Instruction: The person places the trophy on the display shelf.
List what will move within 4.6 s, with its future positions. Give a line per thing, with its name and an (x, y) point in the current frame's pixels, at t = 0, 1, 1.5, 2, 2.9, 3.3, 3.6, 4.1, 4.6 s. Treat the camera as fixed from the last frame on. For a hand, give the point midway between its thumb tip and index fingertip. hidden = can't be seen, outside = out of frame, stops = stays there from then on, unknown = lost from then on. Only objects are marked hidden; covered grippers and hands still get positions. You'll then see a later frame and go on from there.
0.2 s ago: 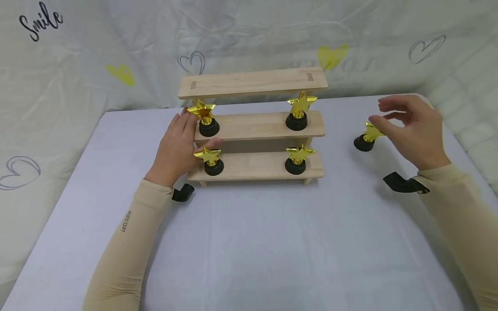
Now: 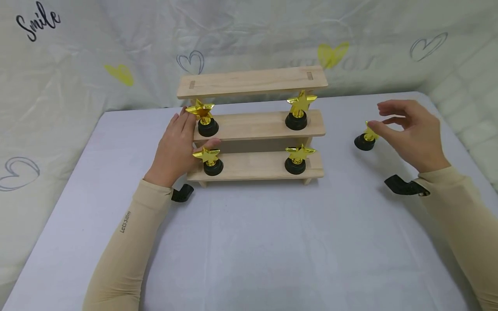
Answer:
right hand: (383, 115) (375, 128) (373, 135) (372, 138) (372, 141) (372, 142) (372, 141) stops

